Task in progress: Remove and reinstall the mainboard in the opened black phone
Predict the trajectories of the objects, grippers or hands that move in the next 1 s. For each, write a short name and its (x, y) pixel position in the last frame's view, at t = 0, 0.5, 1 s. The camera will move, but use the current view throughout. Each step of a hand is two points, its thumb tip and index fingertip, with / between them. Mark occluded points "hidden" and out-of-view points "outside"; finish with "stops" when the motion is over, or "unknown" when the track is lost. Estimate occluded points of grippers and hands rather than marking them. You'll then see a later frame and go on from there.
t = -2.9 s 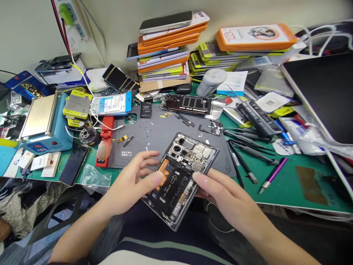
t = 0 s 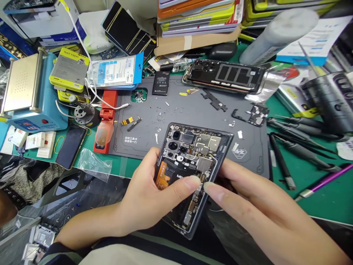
opened black phone with exposed mainboard: (189, 177) (179, 174) (178, 170)
left hand: (203, 184)/(178, 166) (197, 174)/(178, 159) (195, 171)/(175, 156)
right hand: (193, 179)/(179, 151) (191, 166)/(188, 174) (192, 174)/(198, 183)

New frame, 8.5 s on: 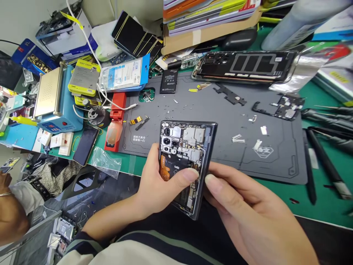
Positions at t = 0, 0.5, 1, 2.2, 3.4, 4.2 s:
left hand: (205, 177)/(177, 154) (190, 166)/(175, 155) (191, 163)/(182, 155) (206, 185)/(182, 158) (202, 180)/(179, 156) (196, 168)/(176, 155)
right hand: (205, 178)/(192, 153) (196, 176)/(188, 164) unknown

